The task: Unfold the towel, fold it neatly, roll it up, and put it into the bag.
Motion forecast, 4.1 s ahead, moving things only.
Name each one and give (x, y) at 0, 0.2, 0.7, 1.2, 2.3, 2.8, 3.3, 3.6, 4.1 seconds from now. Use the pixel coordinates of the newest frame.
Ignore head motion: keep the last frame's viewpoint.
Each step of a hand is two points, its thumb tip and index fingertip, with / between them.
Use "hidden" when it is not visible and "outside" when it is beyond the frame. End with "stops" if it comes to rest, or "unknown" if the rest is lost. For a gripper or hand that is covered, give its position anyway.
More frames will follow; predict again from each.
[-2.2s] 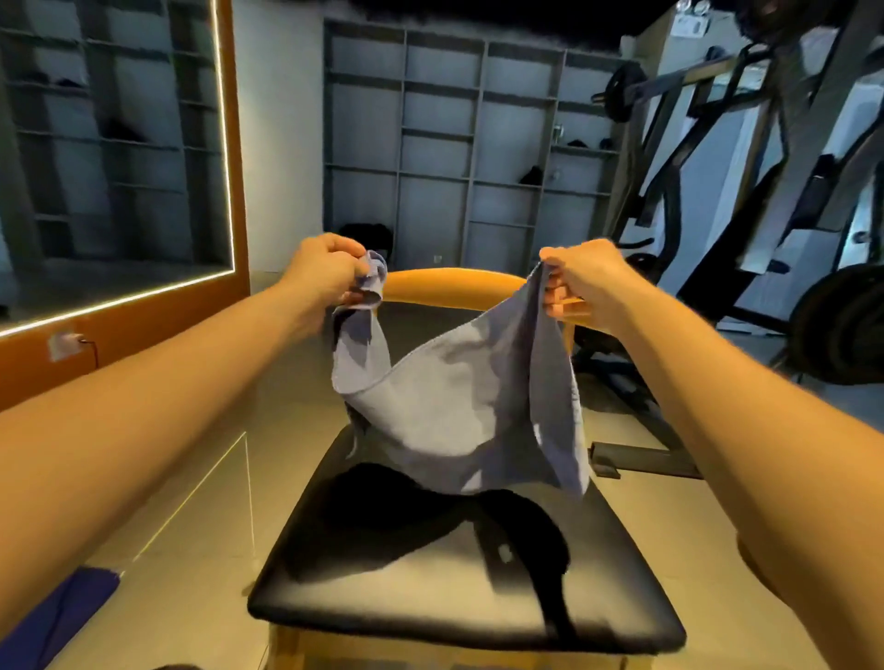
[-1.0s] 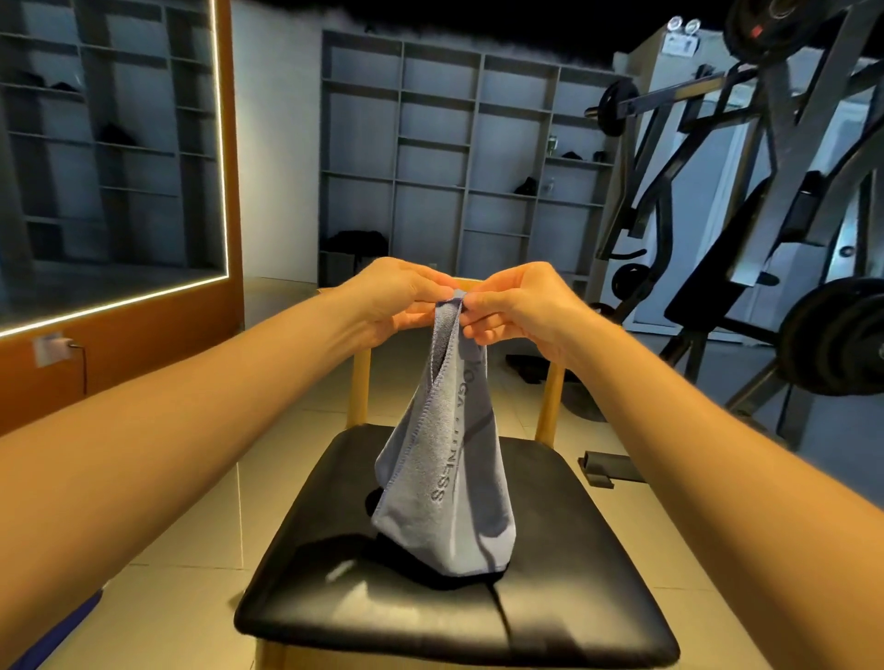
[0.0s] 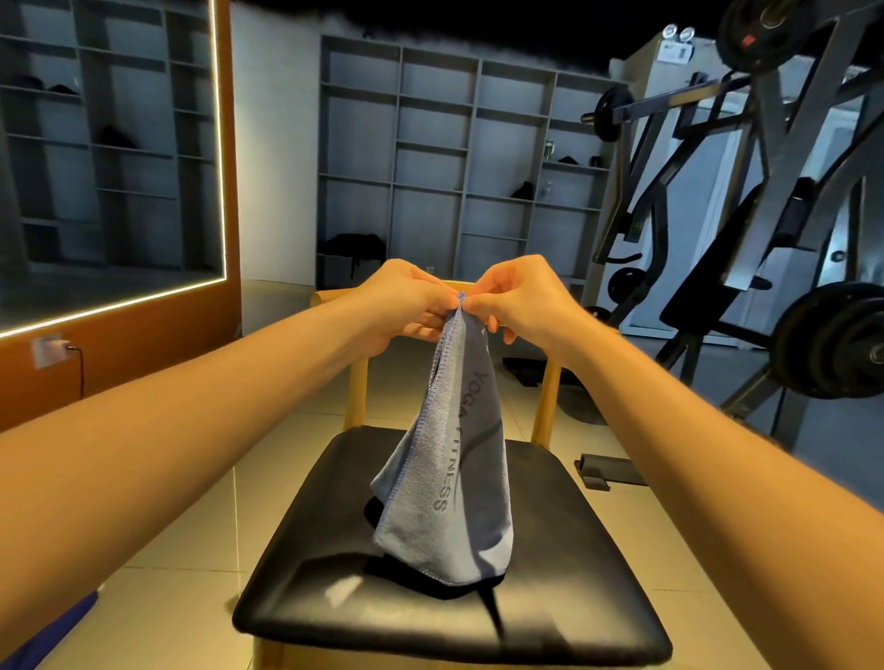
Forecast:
light blue yoga towel: (447, 467) (446, 468) (452, 463) (452, 460) (475, 463) (397, 357) (417, 359) (433, 316) (437, 384)
left hand: (466, 301)/(464, 305) (466, 302)/(468, 302) (433, 385)/(432, 386) (362, 497)/(362, 482) (392, 502)/(390, 507) (292, 280)/(294, 278) (306, 239)/(306, 232) (307, 204)/(317, 196) (329, 266)/(336, 260)
right hand: (461, 298)/(468, 308) (461, 296)/(469, 295) (486, 306)/(485, 315) (491, 312)/(490, 320) (535, 321)/(530, 326) (497, 288)/(497, 294) (521, 271)/(526, 277) (539, 242)/(534, 246) (568, 286)/(559, 285)

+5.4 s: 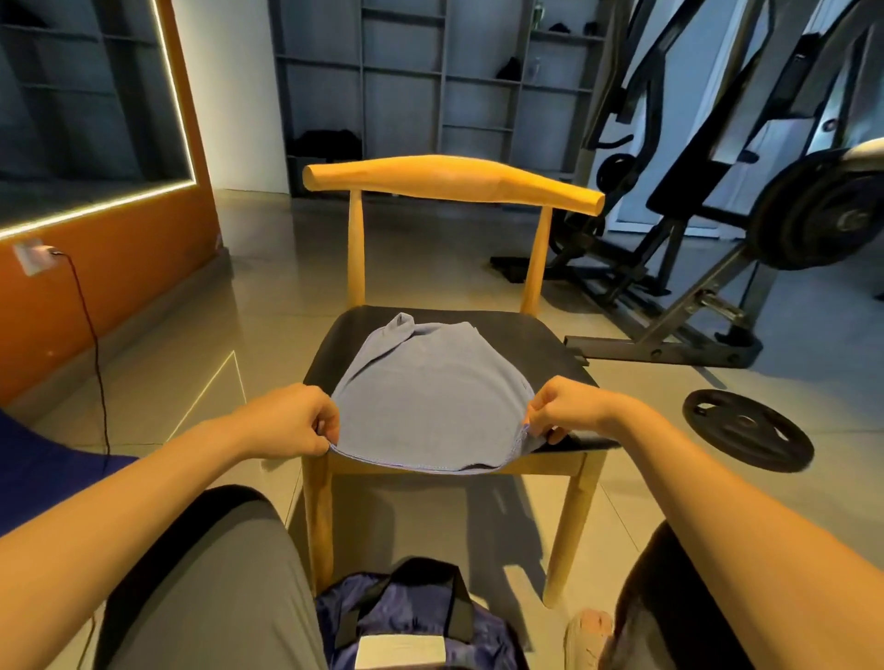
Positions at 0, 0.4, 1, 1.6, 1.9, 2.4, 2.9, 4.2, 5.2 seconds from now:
light blue yoga towel: (431, 398) (444, 411) (442, 419) (447, 417) (446, 418) (448, 409) (425, 413) (432, 409) (451, 352)
left hand: (333, 440)/(331, 444) (445, 364)/(444, 365) (484, 359)/(453, 336) (484, 359)/(455, 335) (484, 360)/(454, 337) (472, 341)/(454, 350) (406, 319)/(410, 330) (377, 319)/(373, 321) (377, 263)/(376, 264)
right hand: (528, 429)/(526, 436) (531, 385)/(529, 392) (489, 325)/(483, 321) (511, 317)/(508, 320) (516, 315)/(520, 323) (505, 313)/(503, 317) (467, 341)/(463, 342) (499, 334)/(510, 341) (525, 278)/(523, 278)

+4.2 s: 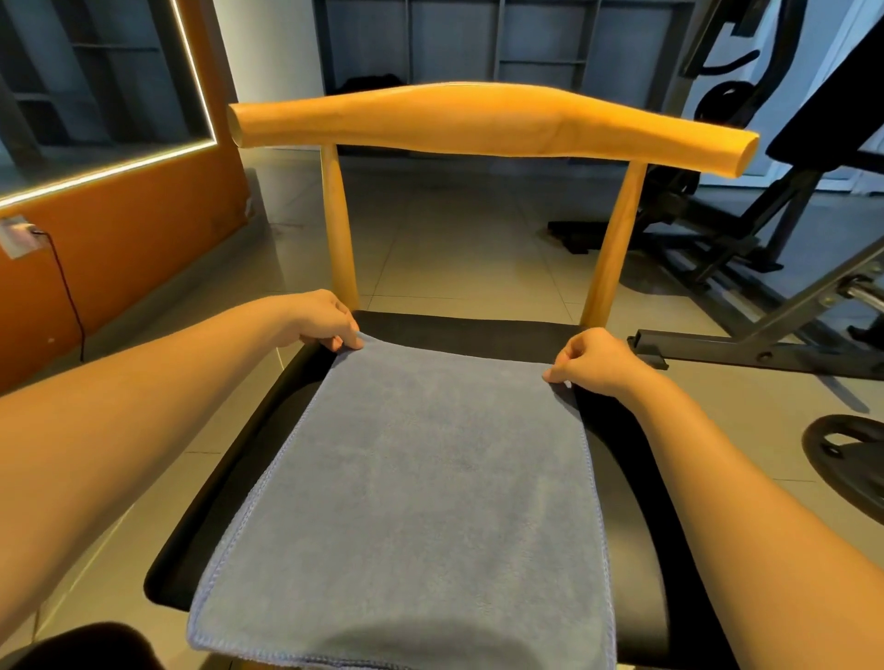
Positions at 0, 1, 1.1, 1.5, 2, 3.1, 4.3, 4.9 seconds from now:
light blue yoga towel: (428, 490) (455, 419) (451, 419) (433, 465) (425, 493) (447, 461) (412, 454) (391, 448)
left hand: (361, 340)/(353, 345) (353, 261)/(352, 261) (343, 266)/(343, 266) (289, 350)/(296, 351) (266, 453)/(267, 459) (361, 407)/(358, 370) (299, 465)/(287, 479) (287, 486)/(311, 474)
right hand: (542, 371)/(559, 381) (590, 288)/(587, 286) (595, 291)/(592, 287) (628, 376)/(623, 376) (613, 509)/(613, 511) (574, 430)/(584, 444) (470, 339)/(484, 311) (356, 561)/(384, 545)

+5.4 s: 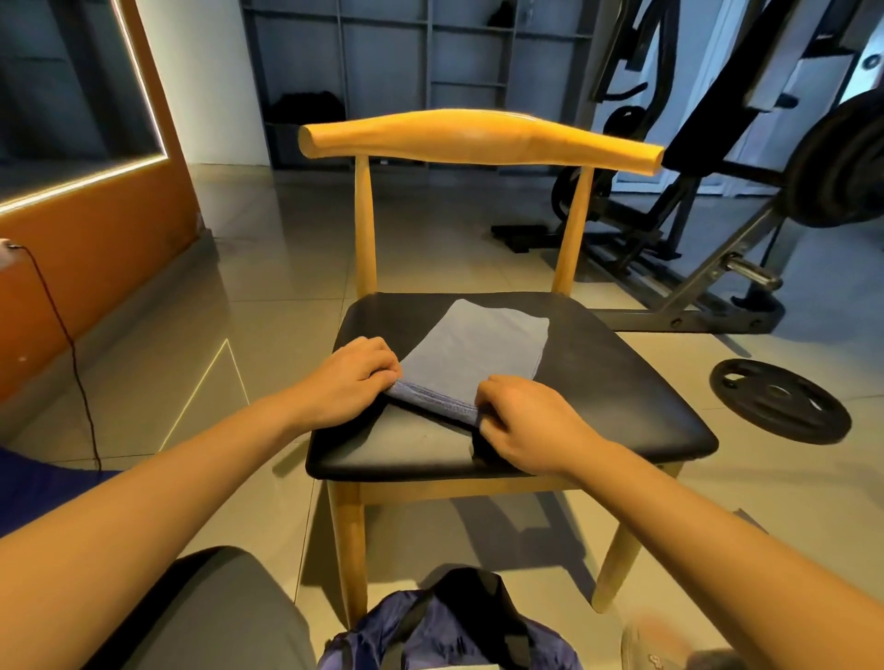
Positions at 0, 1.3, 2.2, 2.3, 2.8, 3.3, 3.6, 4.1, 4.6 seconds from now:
light blue yoga towel: (467, 359) (466, 364) (464, 362) (466, 362) (469, 369) (474, 367) (482, 367) (489, 359) (476, 362)
left hand: (397, 370)/(401, 386) (397, 376)/(398, 389) (406, 397)/(411, 378) (409, 387)/(411, 379) (427, 364)/(409, 375) (424, 380)/(423, 368) (428, 356)/(428, 367) (449, 345)/(452, 347) (448, 357)/(432, 372)
right hand: (486, 413)/(490, 416) (511, 424)/(504, 423) (493, 412)/(506, 411) (494, 406)/(507, 409) (507, 393)/(510, 395) (505, 397)/(528, 410) (514, 384)/(538, 402) (503, 381)/(524, 397) (510, 372)/(500, 369)

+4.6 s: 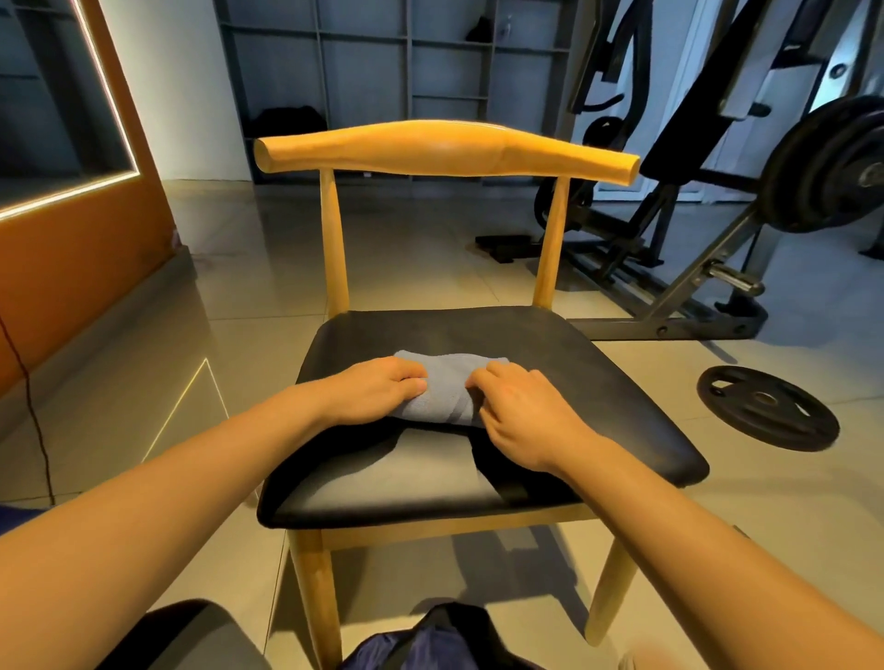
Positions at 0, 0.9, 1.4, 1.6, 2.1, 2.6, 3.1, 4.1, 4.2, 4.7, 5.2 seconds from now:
light blue yoga towel: (449, 387) (453, 385) (453, 383) (452, 379) (452, 368) (444, 366) (446, 386) outside outside outside outside
navy duffel bag: (442, 645) (442, 645) (442, 645) (442, 645) (442, 645) (442, 645) (442, 645) (442, 645) (442, 645) (442, 645) outside
left hand: (420, 381)/(402, 399) (436, 398)/(436, 371) (431, 399)/(434, 367) (428, 379)/(433, 368) (431, 365)/(433, 353) (436, 352)/(427, 360) (436, 361)/(414, 384) outside outside outside outside
right hand: (484, 398)/(475, 393) (469, 383)/(477, 396) (468, 380)/(473, 382) (468, 380)/(471, 362) (468, 368)/(474, 349) (481, 346)/(473, 361) (488, 362)/(480, 372) outside outside outside outside

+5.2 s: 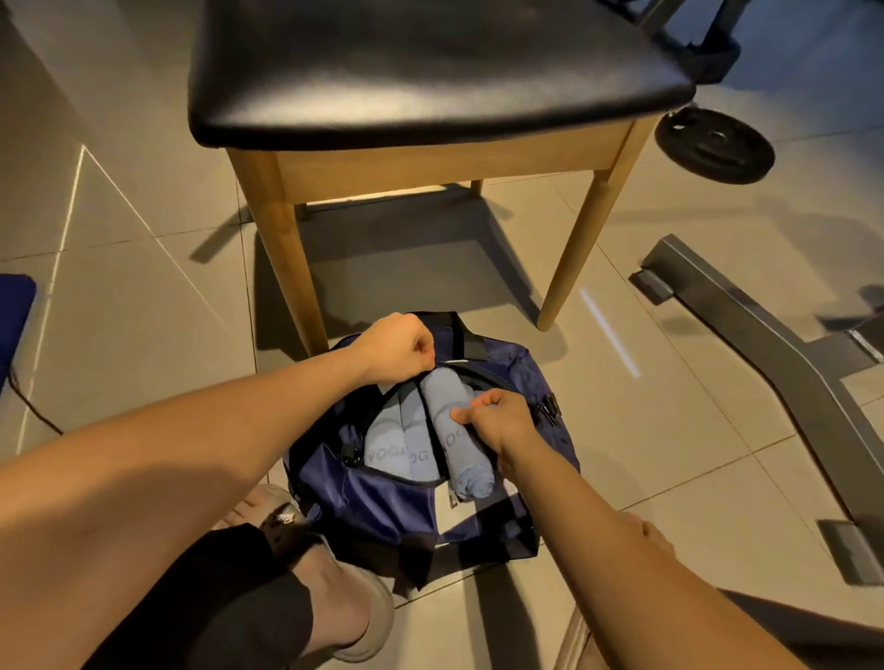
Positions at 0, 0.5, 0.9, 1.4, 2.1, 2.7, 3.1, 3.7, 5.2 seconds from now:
navy duffel bag: (428, 449) (434, 447) (436, 446) (432, 452) (435, 443) (445, 444) (457, 436) (469, 440) (464, 449)
left hand: (425, 358)/(428, 368) (448, 400)/(444, 377) (461, 443)/(451, 382) (462, 446)/(451, 382) (462, 414)/(453, 382) (538, 392)/(530, 387) (614, 406)/(575, 376) (582, 372)/(562, 377) (515, 369)/(505, 373)
right hand: (455, 417)/(481, 414) (457, 407)/(470, 411) (519, 436)/(496, 441) (527, 494)/(520, 492) (516, 444)/(515, 451) (565, 406)/(578, 420) (598, 381)/(593, 387) (613, 365)/(606, 370) (539, 370)/(542, 375)

